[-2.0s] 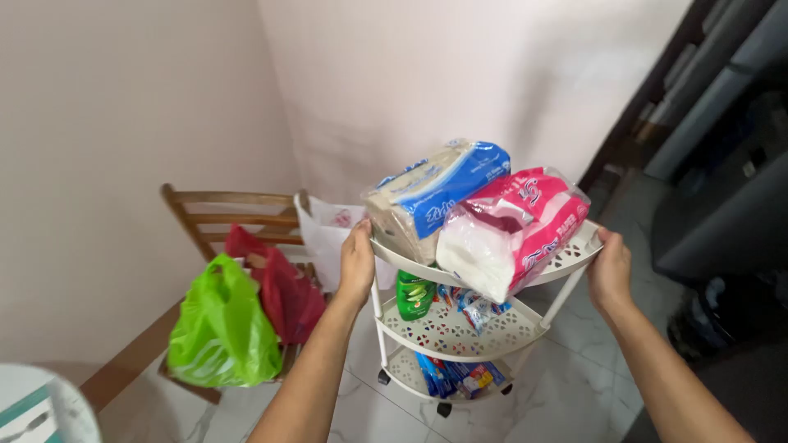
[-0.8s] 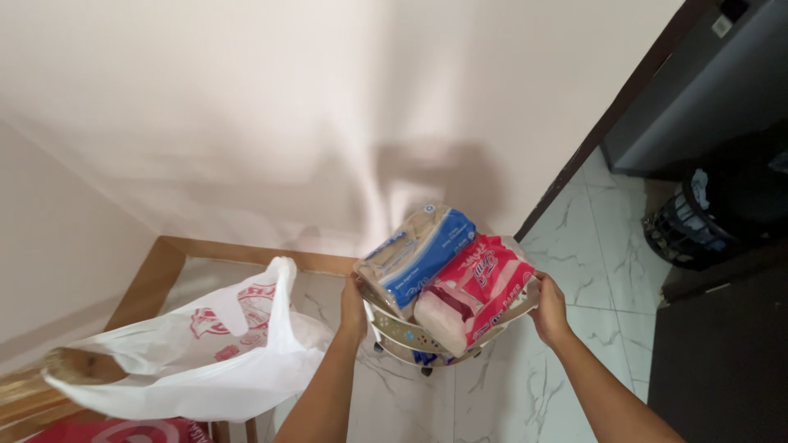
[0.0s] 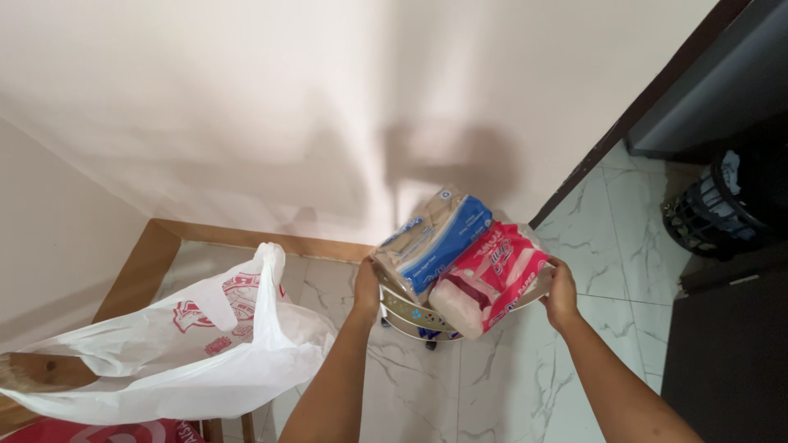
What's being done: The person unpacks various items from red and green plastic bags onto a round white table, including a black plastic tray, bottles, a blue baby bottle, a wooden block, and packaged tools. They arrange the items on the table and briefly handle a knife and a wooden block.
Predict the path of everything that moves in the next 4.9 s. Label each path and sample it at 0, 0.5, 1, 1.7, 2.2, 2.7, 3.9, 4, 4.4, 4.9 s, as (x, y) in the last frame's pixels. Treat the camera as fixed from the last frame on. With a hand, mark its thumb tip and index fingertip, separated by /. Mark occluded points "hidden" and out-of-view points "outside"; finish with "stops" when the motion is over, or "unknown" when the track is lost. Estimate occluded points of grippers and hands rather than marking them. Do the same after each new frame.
white three-tier rolling cart with groceries: (458, 273) (383, 275) (383, 275) (383, 275) hidden hidden hidden hidden hidden hidden
left hand: (368, 259)/(383, 257) (375, 299)/(360, 287) outside/(285, 419) outside outside outside unknown
right hand: (557, 265)/(545, 256) (539, 321)/(561, 314) outside outside outside outside unknown

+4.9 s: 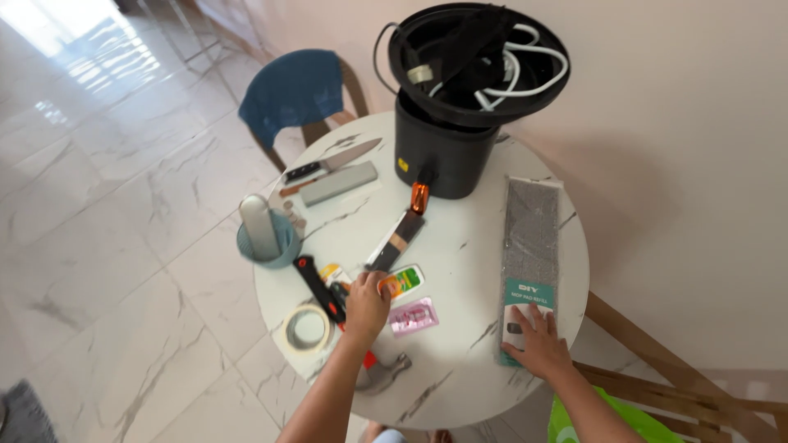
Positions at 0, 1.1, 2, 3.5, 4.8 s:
roll of black garbage bags: (395, 244) (517, 229) (516, 208) stops
white glue bottle with green cap: (403, 282) (403, 282) (403, 282) (390, 214) (433, 204)
small pink blister pack: (412, 316) (412, 316) (412, 316) (441, 249) (450, 245)
left hand: (384, 287)/(382, 275) (517, 268)/(502, 266) (438, 272)/(429, 250) (385, 205)/(397, 198) (420, 195)/(425, 176)
right hand: (503, 347)/(515, 310) (485, 352)/(509, 321) (499, 355)/(516, 325) (452, 262)/(452, 262) (462, 258)/(466, 258)

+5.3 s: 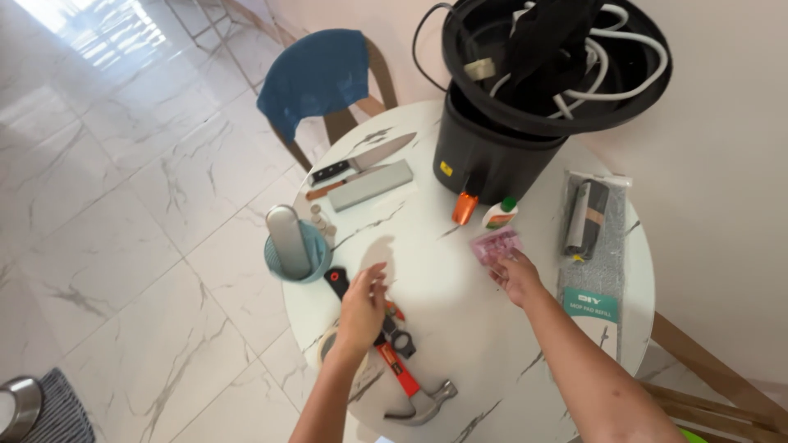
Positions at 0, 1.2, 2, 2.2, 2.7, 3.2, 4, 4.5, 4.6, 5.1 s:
claw hammer with red and black handle: (388, 353) (409, 316) (613, 299) (609, 280) (605, 270) (612, 292) stops
black tool on yellow and white card: (395, 330) (395, 330) (395, 330) (395, 330) (395, 330) (399, 293) (569, 331) (572, 295) (577, 294) (592, 304)
roll of masking tape: (327, 348) (327, 348) (327, 348) (327, 348) (327, 348) (327, 348) (327, 348) (327, 348) (327, 348) (353, 359)
left hand: (378, 283)/(383, 263) (393, 327)/(393, 302) (603, 335)/(580, 331) (611, 312)/(590, 313) (602, 318)/(584, 306) (434, 330)/(430, 304) (586, 297)/(557, 283) (572, 268)/(563, 257) (570, 273)/(563, 262) (393, 367)/(366, 351)
right hand: (499, 260)/(507, 248) (440, 356)/(444, 335) (656, 378)/(683, 355) (641, 424)/(656, 399) (609, 392)/(620, 370) (523, 363)/(523, 341) (569, 364)/(597, 340) (580, 361)/(591, 332) (580, 363)/(591, 334) (521, 365)/(535, 331)

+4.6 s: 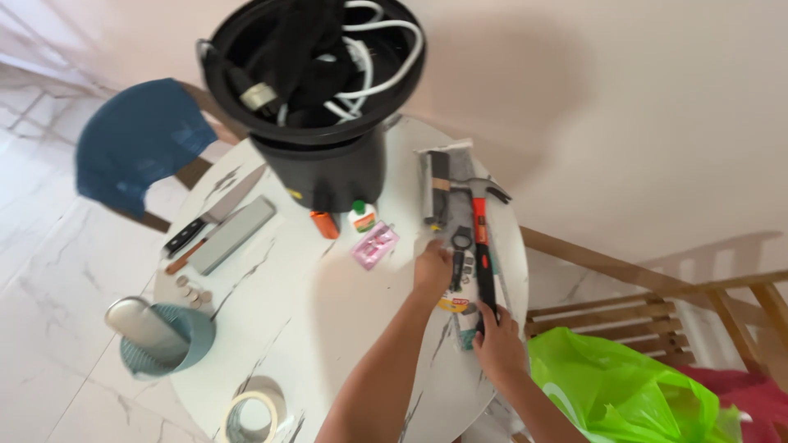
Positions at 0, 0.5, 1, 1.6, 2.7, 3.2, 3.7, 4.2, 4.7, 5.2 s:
roll of masking tape: (251, 418) (251, 438) (342, 330) (468, 209) (497, 230) stops
green plastic bag: (622, 394) (622, 394) (622, 394) (622, 394) (622, 394) (622, 394) (619, 414) (711, 366) (707, 371) (675, 356)
red plastic bag: (736, 401) (736, 401) (736, 401) (736, 401) (736, 401) (736, 401) outside outside outside outside
left hand: (449, 251)/(442, 241) (294, 426)/(260, 423) (353, 356)/(349, 346) (460, 257)/(468, 232) (554, 399)/(571, 369) outside (659, 408)/(661, 389) outside outside outside
right hand: (479, 335)/(480, 303) (423, 363)/(426, 325) (449, 353)/(454, 319) (478, 331)/(494, 305) outside outside outside outside outside outside

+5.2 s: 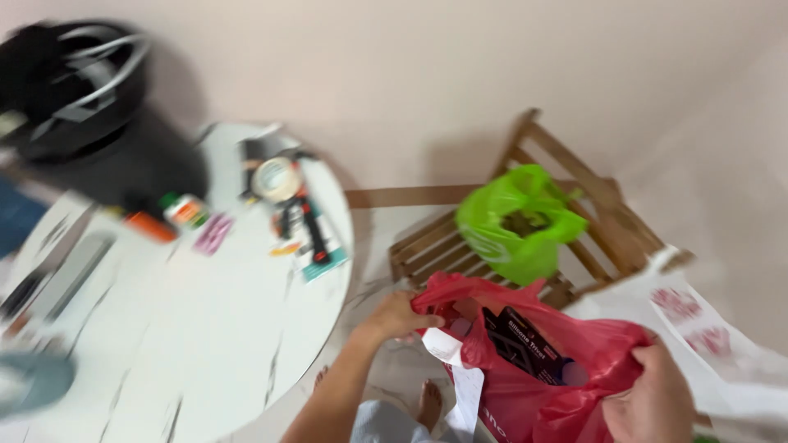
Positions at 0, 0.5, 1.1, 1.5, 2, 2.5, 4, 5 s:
red plastic bag: (536, 363) (149, 347) outside outside outside (5, 367) (24, 378) (60, 384)
black silicone trivet on card: (523, 345) (149, 310) (1, 326) outside outside outside (286, 228) (130, 256)
left hand: (437, 324)/(428, 307) outside outside outside (68, 414)/(92, 399) (95, 342)/(79, 319) (260, 246)/(263, 243) (128, 254)/(145, 271)
right hand: (638, 346)/(622, 325) (337, 222)/(311, 206) (121, 224)/(120, 212) (115, 235)/(121, 221) (132, 302)/(155, 278) (188, 284)/(204, 286) (259, 345)/(263, 345) (281, 315)/(283, 314)

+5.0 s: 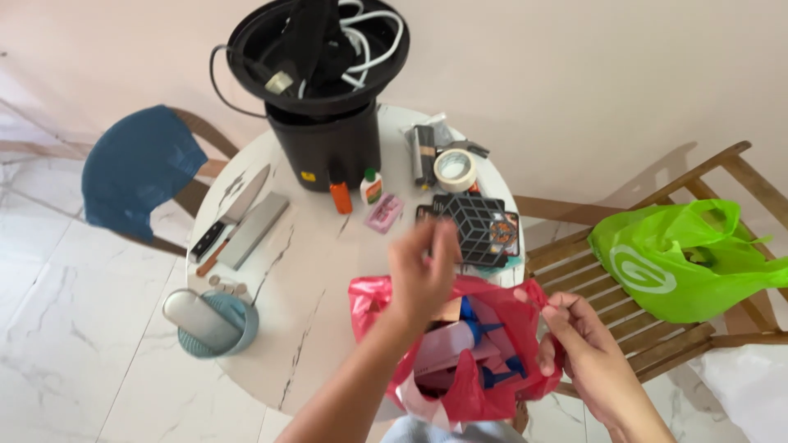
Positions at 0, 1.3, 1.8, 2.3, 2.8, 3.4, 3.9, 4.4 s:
red plastic bag: (456, 348) (447, 349) (459, 344) (464, 345) (432, 336) (416, 334) (405, 340) (396, 343)
translucent squeeze bottle with blue cap: (446, 343) (389, 231) (392, 226) (382, 222) stops
light blue ladle and utensil set: hidden hidden hidden hidden (394, 327) (382, 334) (372, 340) (355, 359)
left hand: (451, 231)/(454, 248) (399, 249)/(380, 217) (403, 241)/(379, 207) (400, 226)/(385, 214) (374, 332)/(368, 317) (402, 328)/(377, 310) (383, 320)/(375, 321) (345, 390)/(343, 370)
right hand: (554, 311)/(548, 310) (558, 308)/(554, 305) (564, 310)/(558, 309) (554, 317)/(542, 294) (513, 336)/(502, 284) (493, 344)/(479, 290) (480, 342)/(470, 289) (477, 301)/(459, 292)

